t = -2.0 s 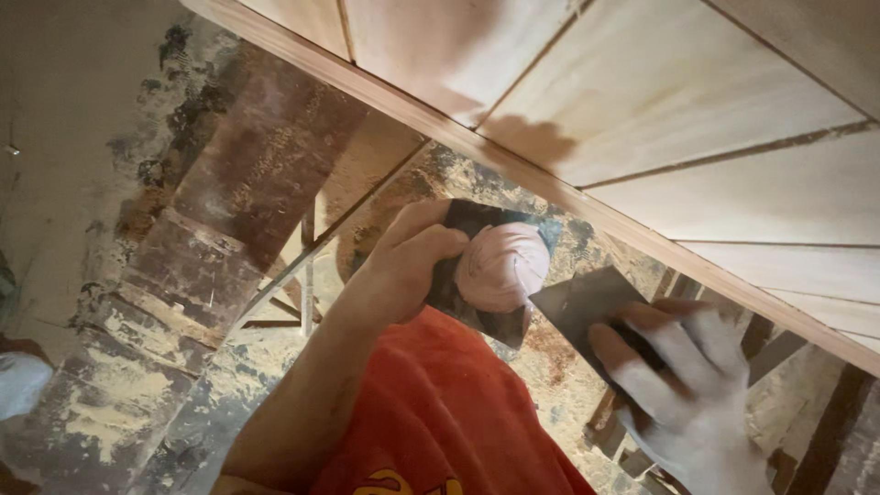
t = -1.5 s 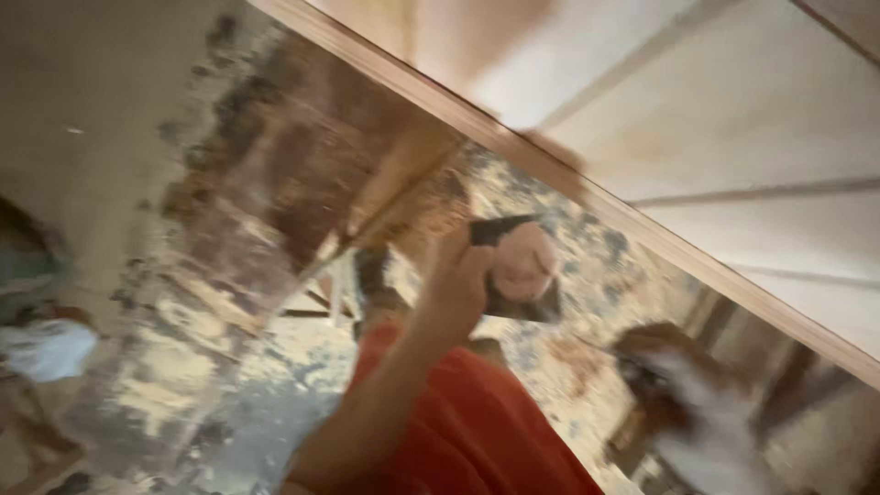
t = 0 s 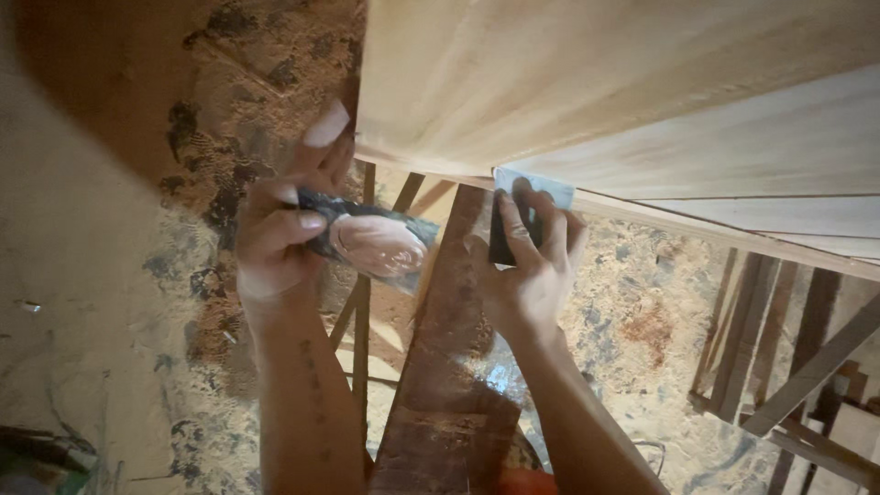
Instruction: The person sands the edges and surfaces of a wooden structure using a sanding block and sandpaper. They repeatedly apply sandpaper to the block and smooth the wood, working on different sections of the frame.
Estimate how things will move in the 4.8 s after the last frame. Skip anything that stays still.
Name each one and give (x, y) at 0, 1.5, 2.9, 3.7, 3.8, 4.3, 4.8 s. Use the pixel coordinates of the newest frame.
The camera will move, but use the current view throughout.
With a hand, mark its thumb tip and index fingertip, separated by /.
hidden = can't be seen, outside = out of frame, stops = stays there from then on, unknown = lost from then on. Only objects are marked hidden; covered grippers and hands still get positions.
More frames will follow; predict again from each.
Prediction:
metal plate with pink putty: (369, 242) (368, 246) (386, 249) (367, 254) (364, 240) (363, 220) (535, 327)
flat metal scraper blade: (529, 213) (555, 222) (555, 217) (559, 232) (559, 218) (595, 298) (600, 396)
left hand: (312, 230)/(337, 213) (314, 230)/(350, 215) (328, 232)/(335, 239) (313, 235)/(337, 237) (309, 231)/(329, 217) (331, 221)/(349, 193) (501, 331)/(499, 308)
right hand: (479, 235)/(503, 197) (497, 237)/(532, 201) (522, 232)/(534, 193) (529, 244)/(549, 198) (541, 247)/(547, 196) (657, 303)/(595, 281) (603, 426)/(591, 391)

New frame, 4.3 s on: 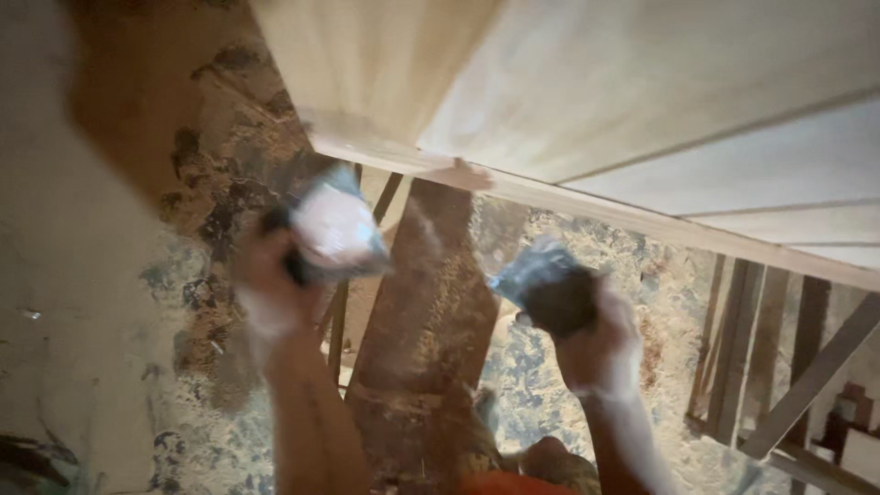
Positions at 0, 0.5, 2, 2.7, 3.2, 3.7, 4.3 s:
metal plate with pink putty: (330, 230) (503, 326) outside (300, 464) (428, 323) (474, 229) (425, 237)
flat metal scraper blade: (547, 286) (571, 389) outside outside (507, 434) (615, 335) (570, 225)
left hand: (299, 230)/(316, 206) (470, 331)/(467, 309) outside (259, 448)/(304, 399) (423, 294)/(427, 277) (458, 224)/(453, 216) (410, 233)/(399, 224)
right hand: (602, 284)/(546, 271) (575, 418)/(562, 385) outside outside (515, 446)/(532, 429) (648, 387)/(651, 350) (531, 241)/(563, 219)

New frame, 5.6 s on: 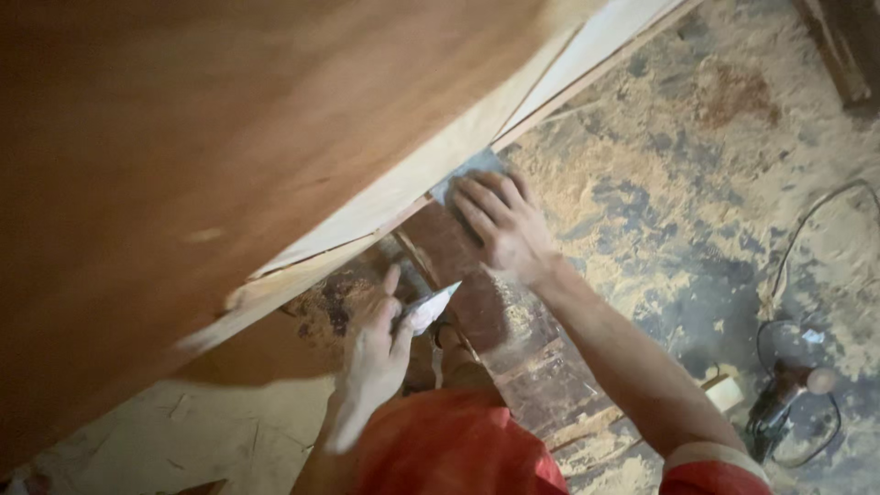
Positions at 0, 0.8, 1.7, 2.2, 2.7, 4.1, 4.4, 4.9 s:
metal plate with pink putty: (426, 309) (411, 328) (363, 321) (363, 326) (372, 324) (393, 332) stops
flat metal scraper blade: (470, 188) (449, 185) (480, 164) (502, 157) (499, 167) (462, 188) (452, 193) (439, 203)
left hand: (410, 317)/(397, 324) (396, 334)/(385, 302) (344, 329)/(332, 344) (339, 332)/(330, 347) (352, 333)/(337, 345) (372, 335)/(363, 351) stops
right hand: (450, 221)/(449, 191) (454, 229)/(439, 188) (477, 194)/(466, 174) (482, 185)/(487, 155) (512, 191)/(481, 170) (450, 212)/(449, 186) (452, 218)/(442, 189) (409, 233)/(421, 206)

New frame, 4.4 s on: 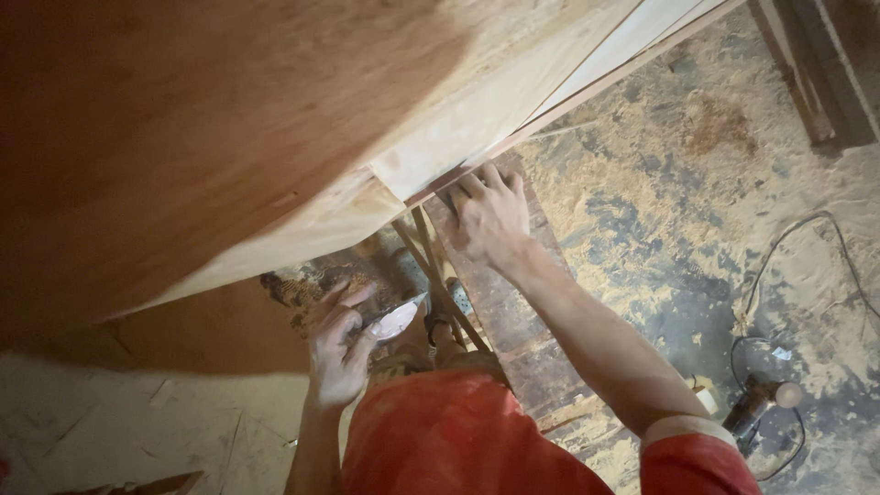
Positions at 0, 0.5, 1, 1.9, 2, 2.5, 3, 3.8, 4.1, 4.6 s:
metal plate with pink putty: (393, 320) (394, 321) (399, 322) (385, 317) (382, 313) (403, 295) (416, 290) (426, 286) (423, 287) (361, 315)
flat metal scraper blade: (461, 188) (449, 197) (446, 190) (451, 190) (451, 199) (463, 309) (461, 321) (521, 300) (508, 326) (458, 219)
left hand: (374, 324)/(360, 333) (374, 324)/(364, 335) (379, 327)/(368, 337) (364, 318)/(369, 313) (360, 313)/(364, 307) (386, 294)/(383, 275) (373, 280)/(372, 265) (384, 276)/(388, 246) (387, 280)/(386, 248) (320, 320)/(339, 293)
right hand: (459, 212)/(451, 184) (416, 223)/(431, 197) (406, 220)/(422, 204) (410, 216)/(428, 194) (424, 233)/(420, 210) (474, 311)/(457, 293) (465, 344)/(463, 322) (505, 318)/(506, 294) (516, 329)/(504, 322) (441, 232)/(443, 208)

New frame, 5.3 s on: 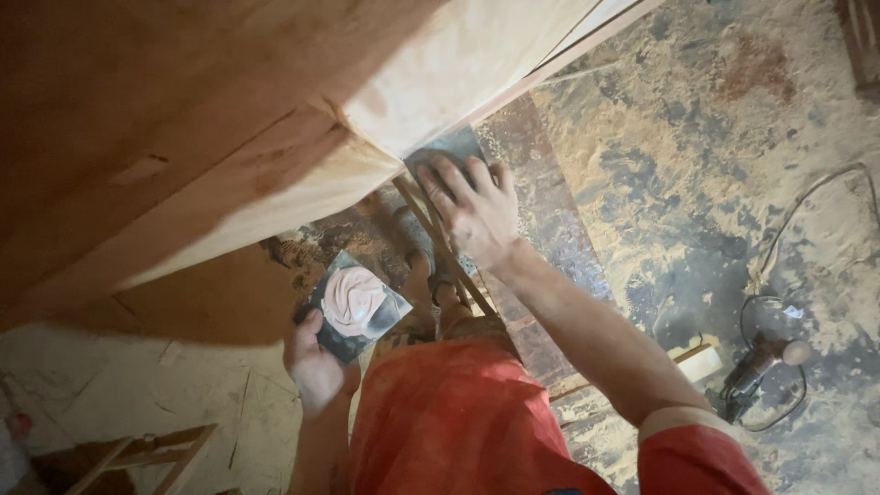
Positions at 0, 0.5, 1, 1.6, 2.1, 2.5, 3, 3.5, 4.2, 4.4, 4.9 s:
metal plate with pink putty: (352, 305) (346, 298) (370, 296) (412, 281) (452, 285) (465, 394) outside outside outside outside outside
flat metal scraper blade: (447, 165) (452, 150) (446, 151) (495, 298) (503, 401) (495, 454) outside outside outside outside outside
left hand: (313, 309)/(332, 285) (303, 302)/(323, 275) (312, 293)/(356, 271) (369, 274)/(376, 245) (396, 278)/(419, 261) (425, 420)/(434, 383) outside outside/(553, 478) (512, 422)/(513, 418) (483, 453)/(481, 463) outside
right hand: (436, 198)/(422, 165) (431, 191)/(429, 158) (435, 191)/(428, 156) (501, 326)/(493, 289) (515, 410)/(527, 365) (497, 471)/(493, 449) outside outside outside outside outside

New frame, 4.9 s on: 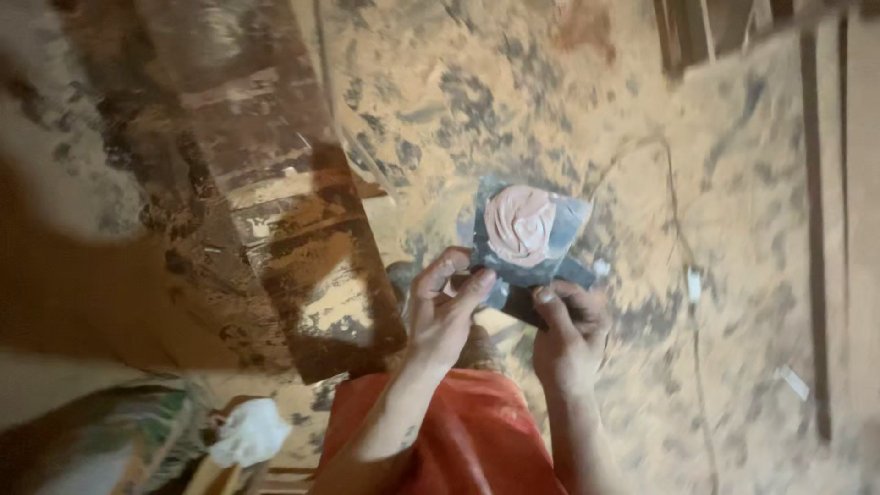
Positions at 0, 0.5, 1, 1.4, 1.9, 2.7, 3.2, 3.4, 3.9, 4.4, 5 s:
metal plate with pink putty: (524, 231) (451, 202) (521, 109) (505, 22) outside outside outside (326, 29) (294, 32) (322, 67) (327, 67)
flat metal scraper blade: (547, 292) (623, 207) (647, 76) (577, 106) outside outside outside outside outside outside outside
left hand: (492, 274)/(485, 273) (404, 234)/(400, 220) (471, 112)/(461, 75) (452, 9)/outside outside outside (363, 8)/outside (283, 52)/(273, 11) (249, 55)/(254, 17) (282, 86)/(280, 46) (286, 85)/(293, 48)
right hand: (543, 294)/(536, 290) (618, 232)/(667, 175) (656, 102)/(668, 53) (588, 125)/(605, 81) outside outside outside outside outside outside outside

